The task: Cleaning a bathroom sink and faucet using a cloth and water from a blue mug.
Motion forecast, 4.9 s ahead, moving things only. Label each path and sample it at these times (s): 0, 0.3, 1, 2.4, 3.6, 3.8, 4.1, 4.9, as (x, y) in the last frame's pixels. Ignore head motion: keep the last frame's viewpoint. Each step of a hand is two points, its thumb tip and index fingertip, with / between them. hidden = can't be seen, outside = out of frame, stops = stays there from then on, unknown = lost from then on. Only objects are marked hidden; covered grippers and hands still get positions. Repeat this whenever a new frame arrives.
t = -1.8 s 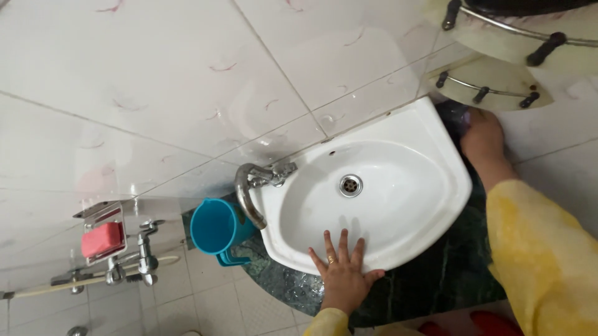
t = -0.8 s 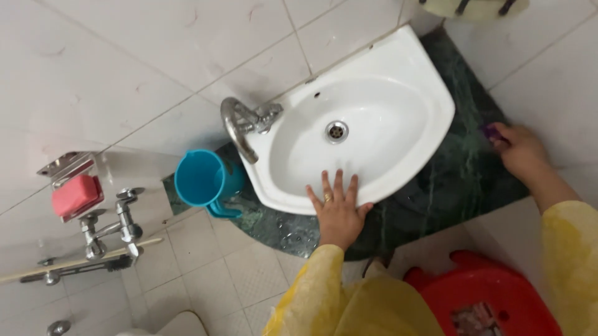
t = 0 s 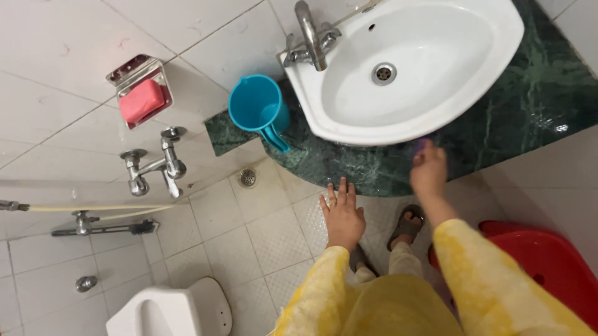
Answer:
small purple scrubber: (422, 146) (342, 159) (320, 151) (256, 130) (296, 117) (268, 126) (299, 101) hidden
blue plastic mug: (257, 105) (257, 105) (257, 92) (199, 185) (207, 171) (211, 156) (221, 129) (248, 109)
left hand: (361, 211)/(350, 185) (326, 192)/(306, 172) (286, 125)/(276, 128) (231, 220)/(225, 221) (240, 208)/(234, 210) (242, 196)/(236, 198) (247, 171)/(241, 171) (266, 168)/(241, 154)
right hand: (419, 157)/(423, 144) (345, 169)/(348, 153) (318, 161)/(322, 143) (260, 137)/(249, 127) (297, 125)/(296, 111) (276, 130)/(267, 118) (300, 110)/(302, 93) (359, 167)/(343, 146)

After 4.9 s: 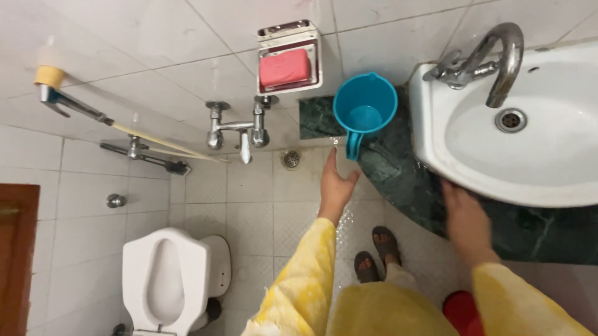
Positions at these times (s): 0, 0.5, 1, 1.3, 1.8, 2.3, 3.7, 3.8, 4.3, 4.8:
small purple scrubber: hidden hidden (517, 189) (595, 184) outside outside outside outside (528, 61) (515, 60)
left hand: (357, 172)/(333, 147) (387, 202)/(374, 175) (480, 220)/(483, 181) (486, 230)/(486, 174) (492, 234)/(489, 172) (583, 232)/(577, 163) (594, 201)/outside outside (500, 160)/(495, 132) (448, 86)/(448, 52)
right hand: (455, 207)/(446, 179) (488, 217)/(478, 193) (516, 194)/(521, 185) (596, 191)/(594, 185) outside outside outside outside (533, 69)/(527, 59) (518, 68)/(518, 47)

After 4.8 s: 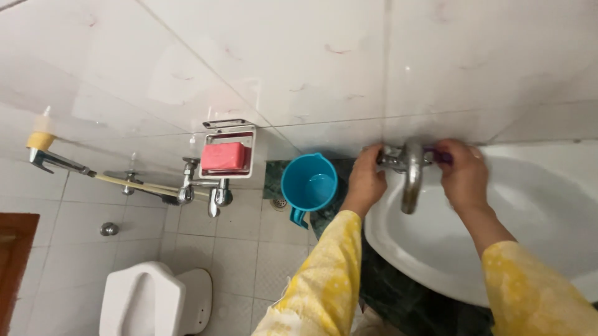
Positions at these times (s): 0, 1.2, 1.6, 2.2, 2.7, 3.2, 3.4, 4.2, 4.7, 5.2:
small purple scrubber: (439, 156) (497, 158) (409, 130) (379, 155) (383, 151) (387, 147) (388, 145) (371, 150) (373, 150) (376, 152)
left hand: (382, 171)/(380, 142) (381, 170)/(383, 158) (379, 182)/(378, 157) (378, 193)/(375, 164) (377, 198)/(381, 170) (381, 197)/(383, 169) (383, 202)/(382, 167) (383, 184)/(387, 160) (374, 158)/(374, 157) (365, 159)/(364, 149)
right hand: (443, 163)/(440, 146) (493, 164)/(501, 161) (424, 142)/(431, 135) (386, 163)/(386, 157) (388, 161)/(393, 162) (389, 162)/(393, 162) (394, 145)/(396, 142) (378, 150)/(383, 145) (372, 179)/(363, 165) (387, 146)/(388, 121)

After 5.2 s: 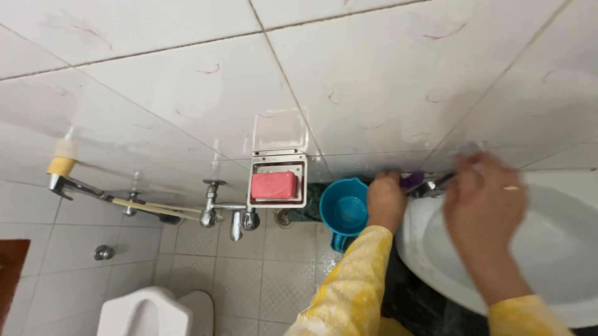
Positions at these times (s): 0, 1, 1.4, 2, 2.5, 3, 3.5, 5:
small purple scrubber: (412, 180) (427, 177) (426, 177) (425, 179) (426, 178) (427, 177) hidden hidden
left hand: (401, 187)/(399, 177) (409, 187)/(416, 179) (411, 189)/(414, 185) (411, 189)/(416, 177) (408, 192)/(405, 188) (412, 186)/(418, 175) (408, 187)/(404, 185) (415, 190)/(429, 180)
right hand: (449, 183)/(453, 157) (473, 186)/(478, 183) (473, 186)/(478, 185) (472, 187)/(477, 189) (471, 187)/(477, 189) stops

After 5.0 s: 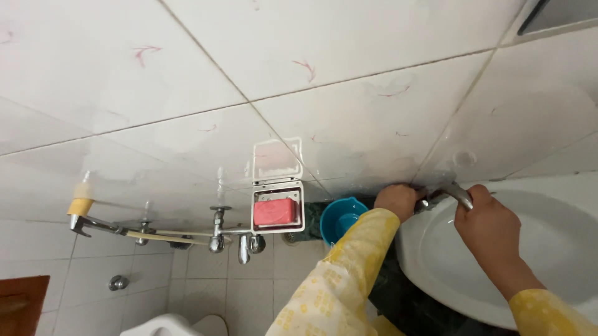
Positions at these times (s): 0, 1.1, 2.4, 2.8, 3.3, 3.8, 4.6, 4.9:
small purple scrubber: hidden (417, 182) (490, 197) (449, 195) (451, 192) (448, 195) (447, 191) (446, 189)
left hand: (413, 203)/(426, 194) (412, 196)/(421, 181) (454, 208)/(438, 173) (441, 220)/(449, 187) (446, 219)/(454, 184) (446, 218)/(453, 184) (451, 222)/(452, 185) (451, 221)/(452, 184)
right hand: (465, 200)/(471, 203) (439, 193)/(444, 198) (493, 204)/(499, 205) (464, 198)/(462, 194) (482, 205)/(460, 192) (479, 204)/(458, 190) (474, 199)/(460, 189) (474, 201)/(455, 193)

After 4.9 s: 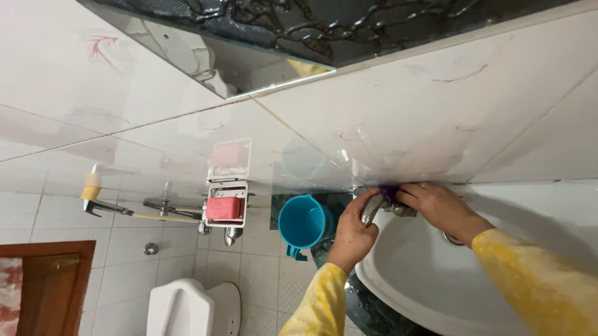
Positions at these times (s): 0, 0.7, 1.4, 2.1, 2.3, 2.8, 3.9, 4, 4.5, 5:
small purple scrubber: (389, 191) (394, 194) (434, 197) (433, 194) (472, 198) (453, 196) (405, 241) (437, 223) (450, 214) hidden
left hand: (370, 226)/(375, 190) (370, 225)/(374, 188) (371, 226)/(376, 191) (377, 224)/(373, 188) (379, 223)/(374, 189) (380, 222)/(371, 188) (382, 222)/(376, 188) (383, 222)/(378, 189) (387, 220)/(380, 187) (390, 219)/(382, 186)
right hand: (413, 205)/(397, 196) (408, 197)/(403, 190) (447, 200)/(446, 196) (451, 196)/(453, 193) (482, 200)/(485, 199) (460, 209)/(460, 205) (404, 239)/(409, 243) (432, 229)/(438, 230) (445, 221)/(449, 223) (445, 219)/(448, 222)

